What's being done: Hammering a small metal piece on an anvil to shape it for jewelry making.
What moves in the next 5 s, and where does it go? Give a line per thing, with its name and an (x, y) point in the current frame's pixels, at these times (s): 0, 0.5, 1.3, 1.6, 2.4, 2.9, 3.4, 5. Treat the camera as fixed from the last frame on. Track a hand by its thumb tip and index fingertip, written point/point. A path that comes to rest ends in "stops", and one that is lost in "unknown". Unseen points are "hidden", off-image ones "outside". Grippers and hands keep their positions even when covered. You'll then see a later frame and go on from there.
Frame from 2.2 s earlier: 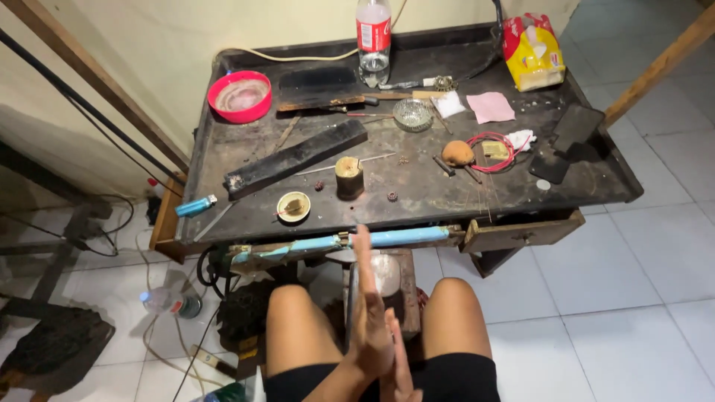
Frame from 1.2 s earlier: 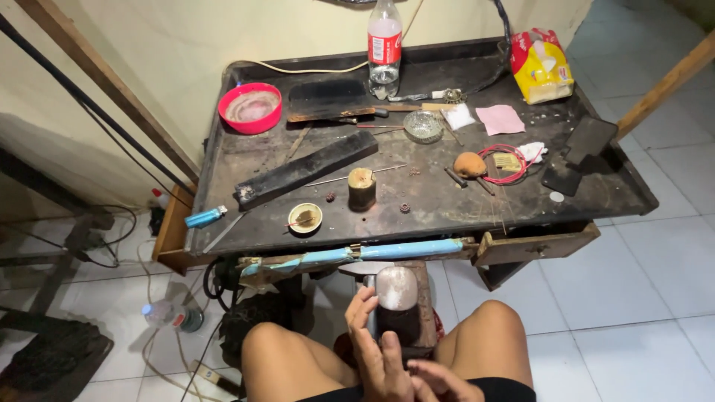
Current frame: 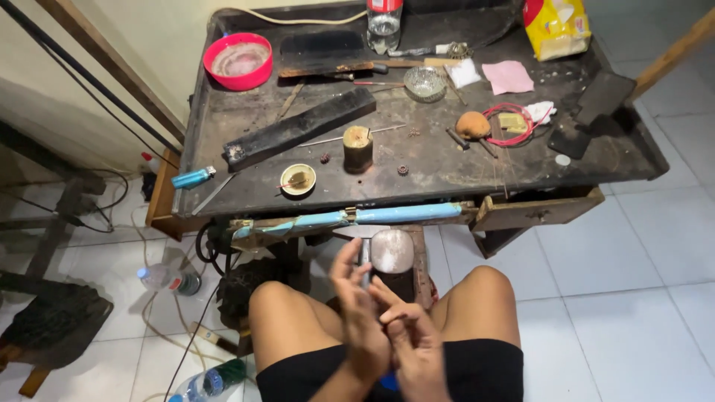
steel hammer with dark handle: (365, 262) (365, 262) (364, 300) (363, 300) (362, 310) (363, 304) (363, 294) hidden
left hand: (351, 296)/(359, 255) (341, 342)/(355, 278) (362, 254)/(350, 242) (366, 257)/(351, 243) (365, 258)/(352, 245) (361, 272)/(349, 254) (365, 348)/(386, 339) unknown
right hand: (400, 315)/(387, 319) (461, 256)/(467, 233) (426, 285)/(424, 286) (413, 288)/(414, 282) (409, 313)/(413, 284) (429, 301)/(417, 294) (390, 288)/(380, 285) (387, 289)/(386, 299)

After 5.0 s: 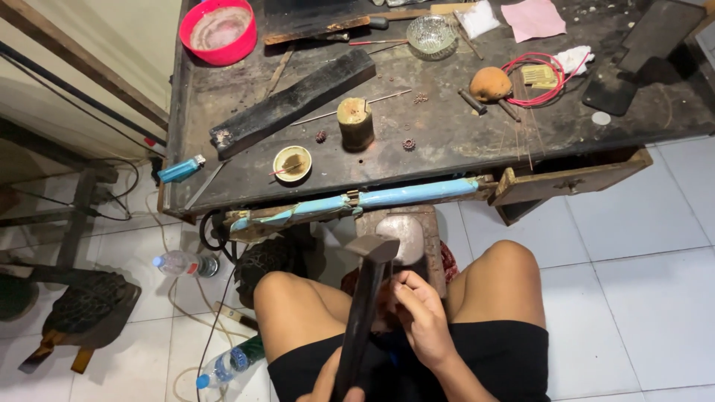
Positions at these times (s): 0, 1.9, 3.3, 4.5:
steel hammer with dark handle: hidden (364, 322) hidden (379, 301)
right hand: (395, 281)/(396, 293) (394, 282)/(394, 298) (395, 277)/(395, 297) (387, 290)/(382, 296)

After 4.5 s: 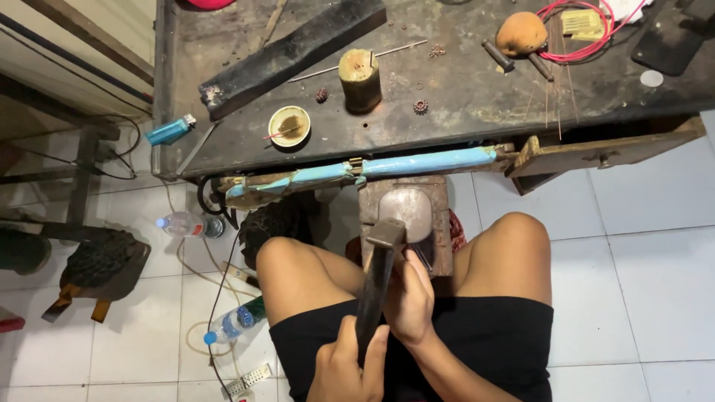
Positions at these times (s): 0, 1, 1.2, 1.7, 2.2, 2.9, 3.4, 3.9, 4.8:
steel hammer with dark handle: (377, 279) (376, 280) (356, 299) (370, 284) (365, 296) (374, 286) (371, 278) (381, 274) (372, 291)
left hand: (383, 333)/(373, 346) (382, 334)/(370, 348) (379, 348)/(367, 356) (379, 334)/(370, 352) (385, 346)/(376, 347) (384, 340)/(377, 341) (383, 337)/(376, 347) (386, 328)/(374, 336) (385, 347)/(375, 355)
right hand: (386, 268)/(380, 274) (385, 269)/(375, 268) (398, 256)/(394, 274) (394, 262)/(383, 278) (398, 259)/(388, 283) (399, 256)/(399, 278) (398, 261)/(395, 280) (406, 261)/(396, 274) (402, 261)/(399, 285)

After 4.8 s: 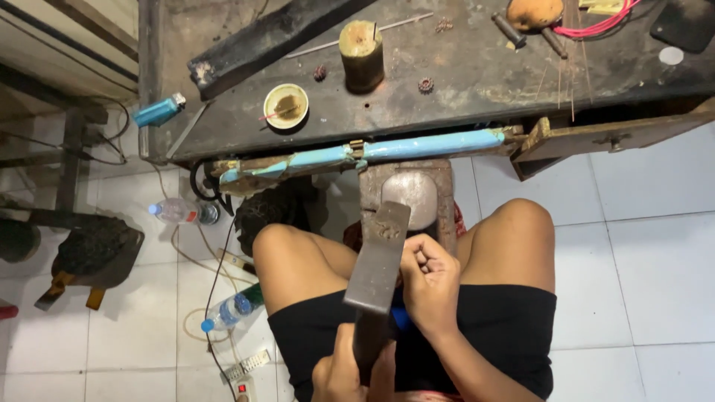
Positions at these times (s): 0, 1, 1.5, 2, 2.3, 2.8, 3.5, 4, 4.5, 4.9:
steel hammer with dark handle: (375, 277) (374, 265) (384, 266) (384, 266) (384, 265) (373, 265) (377, 267) stops

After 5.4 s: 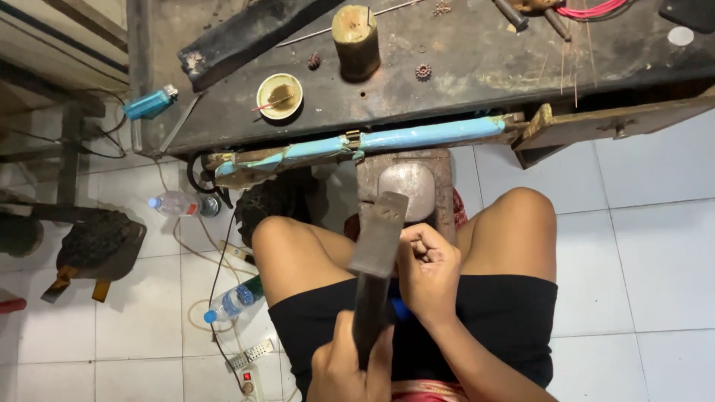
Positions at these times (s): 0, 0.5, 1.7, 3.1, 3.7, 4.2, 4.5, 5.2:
steel hammer with dark handle: (375, 264) (376, 263) (360, 267) (389, 261) (385, 262) (376, 270) (364, 267) (367, 266)
left hand: (387, 328)/(374, 337) (384, 321)/(374, 337) (363, 323)/(363, 331) (385, 314)/(377, 319) (381, 318)/(379, 325) (380, 329)/(377, 340) (374, 327)/(367, 329) (373, 326)/(364, 319)
right hand: (399, 235)/(398, 257) (399, 230)/(400, 257) (403, 228)/(394, 245) (403, 241)/(387, 245) (401, 232)/(404, 258) (400, 232)/(391, 250) stops

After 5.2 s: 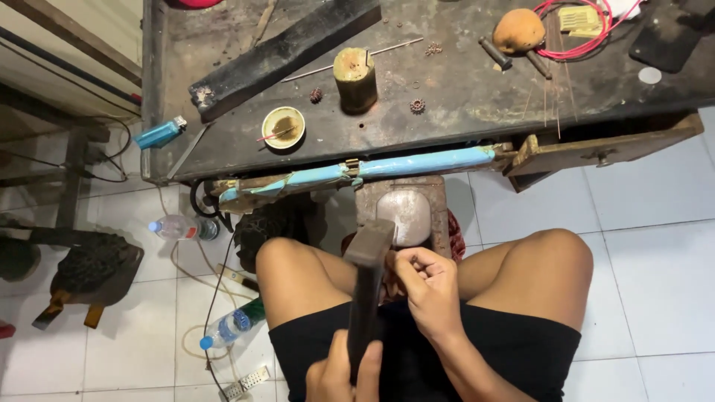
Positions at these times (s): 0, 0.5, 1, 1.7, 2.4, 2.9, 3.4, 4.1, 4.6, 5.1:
steel hammer with dark handle: (365, 286) (355, 321) (367, 282) (367, 283) (362, 284) (376, 281) (367, 280) (371, 275) (376, 279) (371, 283)
left hand: (373, 346)/(363, 340) (394, 374)/(354, 366) (375, 334)/(367, 351) (374, 339)/(371, 353) (373, 349)/(369, 359) (383, 348)/(368, 345) (376, 343)/(371, 351) (379, 340)/(370, 351) (380, 335)/(372, 350) (381, 343)/(371, 360)
right hand: (395, 253)/(389, 270) (395, 254)/(388, 269) (394, 252)/(388, 275) (393, 252)/(385, 271) (396, 254)/(386, 268) (397, 255)/(391, 274) (396, 254)/(391, 276) (396, 257)/(390, 280) (398, 264)/(400, 292) (397, 259)/(390, 281)

